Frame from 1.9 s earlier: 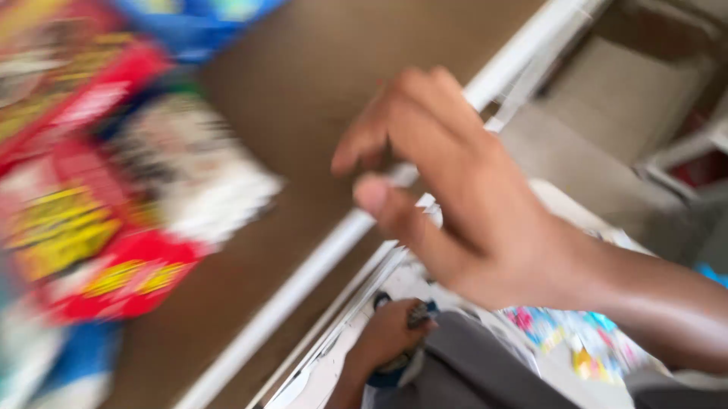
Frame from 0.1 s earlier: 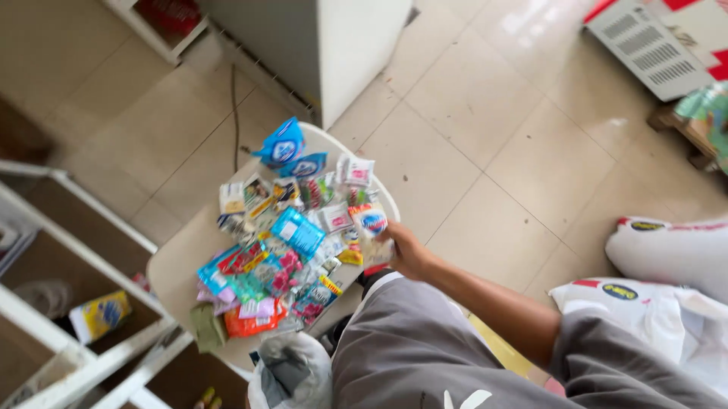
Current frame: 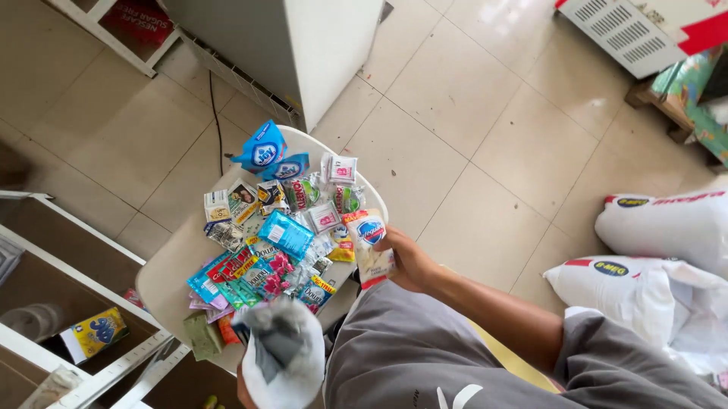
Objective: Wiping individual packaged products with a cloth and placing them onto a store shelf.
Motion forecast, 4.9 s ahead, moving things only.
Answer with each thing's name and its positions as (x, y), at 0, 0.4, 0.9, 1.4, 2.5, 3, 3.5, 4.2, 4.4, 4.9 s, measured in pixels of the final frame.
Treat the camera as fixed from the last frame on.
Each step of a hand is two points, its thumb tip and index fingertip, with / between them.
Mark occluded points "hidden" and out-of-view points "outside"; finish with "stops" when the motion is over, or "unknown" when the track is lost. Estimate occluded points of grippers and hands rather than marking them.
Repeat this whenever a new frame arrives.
striped blue and white cloth: (281, 350) (276, 404) outside outside outside outside outside outside outside outside
Safeguard soap packets: (370, 242) (328, 301) (258, 403) outside outside outside outside outside outside outside
left hand: (275, 404)/(253, 383) outside/(258, 383) outside outside outside outside outside outside outside outside
right hand: (379, 249)/(363, 234) (318, 358)/(294, 343) outside outside outside outside outside outside outside outside

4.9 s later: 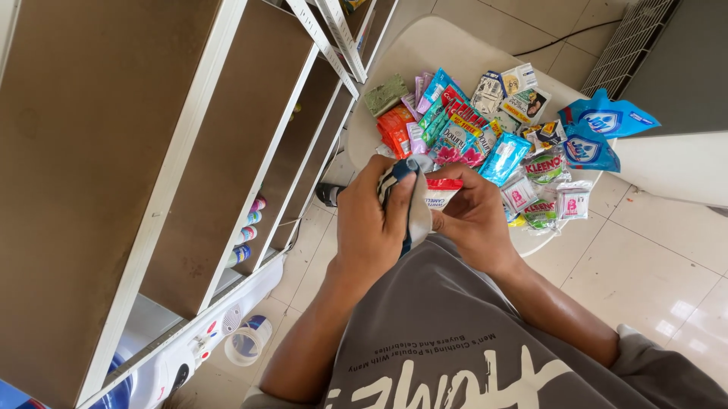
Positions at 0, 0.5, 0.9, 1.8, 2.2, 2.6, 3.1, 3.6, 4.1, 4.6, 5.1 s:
striped blue and white cloth: (407, 195) (393, 183) (403, 184) (389, 175) (444, 204) (440, 190) (444, 201) (452, 247) (387, 172) (442, 229) (443, 198)
Safeguard soap packets: (439, 194) (427, 202) (443, 197) (426, 203) (435, 147) (433, 139) (437, 146) (461, 154) (439, 194) (445, 171) (450, 154)
left hand: (413, 176)/(401, 177) (409, 170)/(392, 180) (434, 189)/(414, 170) (413, 167)/(403, 167) (458, 229)/(441, 169) (471, 230)/(450, 160) (471, 236)/(463, 166) (466, 282)/(474, 222) (406, 164)/(391, 158) (456, 261)/(474, 218) (486, 246)/(469, 177)
right hand: (423, 212)/(429, 181) (418, 212)/(418, 177) (422, 213)/(423, 178) (425, 223)/(419, 178) (486, 171)/(444, 151) (506, 175)/(454, 143) (523, 171)/(449, 146) (543, 140)/(467, 102) (458, 201)/(434, 141) (494, 148)/(436, 127) (516, 170)/(452, 118)

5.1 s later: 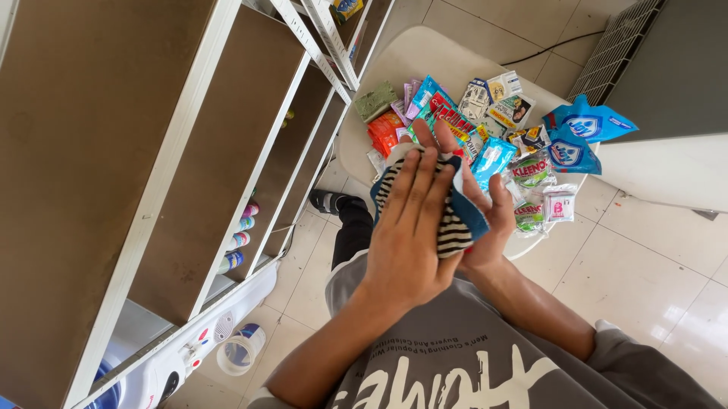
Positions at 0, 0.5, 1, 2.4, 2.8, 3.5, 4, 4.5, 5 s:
striped blue and white cloth: (432, 200) (437, 208) (434, 211) (346, 174) (412, 209) (387, 230) (280, 301) (263, 292) (272, 283)
Safeguard soap packets: (438, 157) (434, 158) (417, 158) (409, 203) (407, 192) (402, 172) (298, 194) outside outside
left hand: (474, 246)/(456, 180) (473, 248)/(457, 180) (472, 246)/(467, 175) (362, 160)/(346, 152) (435, 241)/(434, 183) (413, 266)/(431, 212) (284, 311)/(311, 275) (259, 294)/(259, 271) (272, 278)/(278, 268)
right hand: (501, 172)/(439, 123) (504, 178)/(442, 120) (522, 167)/(430, 131) (437, 207)/(396, 174) (472, 166)/(408, 167) (478, 144)/(389, 152) (339, 230)/(288, 158) outside outside

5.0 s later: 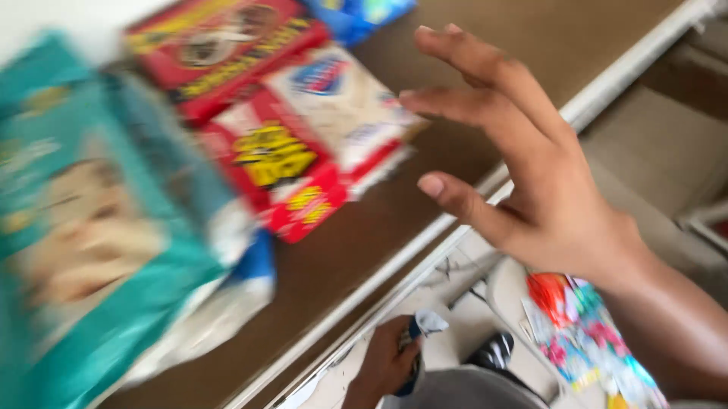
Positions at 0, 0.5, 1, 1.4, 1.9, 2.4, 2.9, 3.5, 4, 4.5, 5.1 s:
striped blue and white cloth: (416, 344) (400, 336) (427, 326) (432, 345) (425, 354) (405, 292) (575, 288) (699, 324) outside outside outside
left hand: (423, 339)/(422, 332) (421, 332)/(407, 328) (458, 322)/(426, 321) (455, 343)/(439, 342) (441, 352)/(430, 353) (404, 310)/(403, 302) (592, 280)/(596, 268) (683, 374)/(720, 337) outside outside outside
right hand: (423, 185)/(408, 111) (618, 403)/(610, 390) outside (618, 342)/(629, 315) (604, 313)/(610, 294) (633, 339)/(666, 333) outside (697, 360)/(674, 331) outside outside outside

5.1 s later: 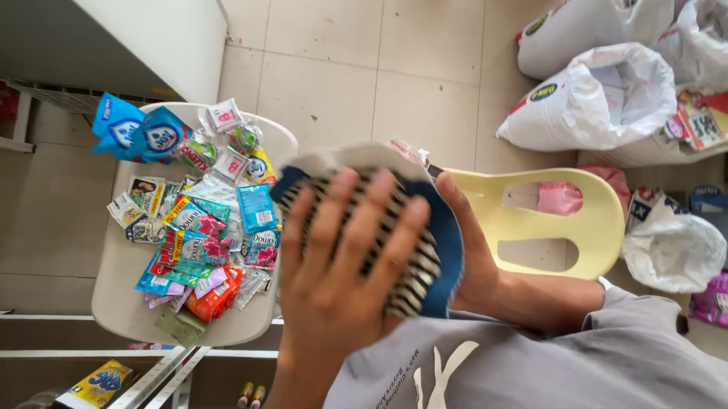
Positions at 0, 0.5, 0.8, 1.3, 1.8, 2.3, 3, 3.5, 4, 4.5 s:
striped blue and white cloth: (373, 233) (190, 350) outside outside outside outside outside outside outside outside
torn black and yellow matchbox pack: (412, 157) (226, 235) outside outside outside outside outside outside outside outside
left hand: (422, 267)/(423, 203) (244, 347)/(156, 310) outside outside outside outside outside outside outside outside
right hand: (453, 179)/(379, 188) (266, 263)/(237, 228) outside outside outside outside outside outside outside outside

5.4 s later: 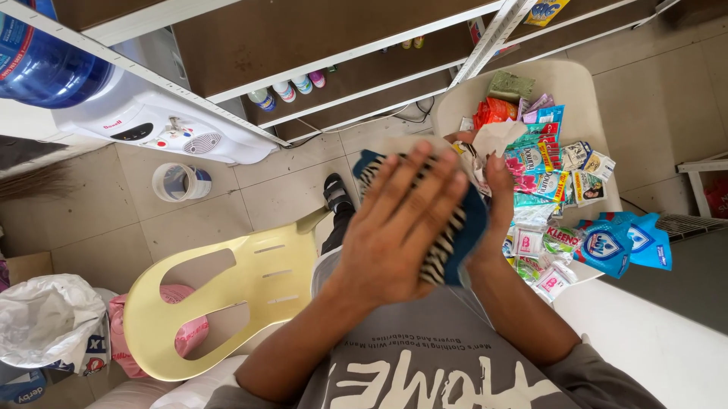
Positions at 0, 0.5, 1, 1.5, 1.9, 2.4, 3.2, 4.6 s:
striped blue and white cloth: (423, 214) (410, 221) (360, 231) (388, 212) (379, 236) (391, 257) (407, 223) (340, 162)
torn black and yellow matchbox pack: (483, 153) (468, 196) (405, 190) (407, 144) (398, 158) (406, 166) (469, 171) outside
left hand: (461, 253)/(465, 179) (443, 227)/(412, 164) (386, 209)/(352, 182) (408, 238)/(397, 168) (410, 269)/(393, 192) (416, 275)/(420, 221) (445, 225)/(433, 185) (318, 128)/(348, 121)
right hand: (508, 159)/(467, 144) (527, 185)/(475, 151) (450, 203)/(396, 140) (435, 134)/(378, 144) (426, 146)/(365, 160) (448, 124)/(390, 136) (476, 202)/(472, 157) unknown

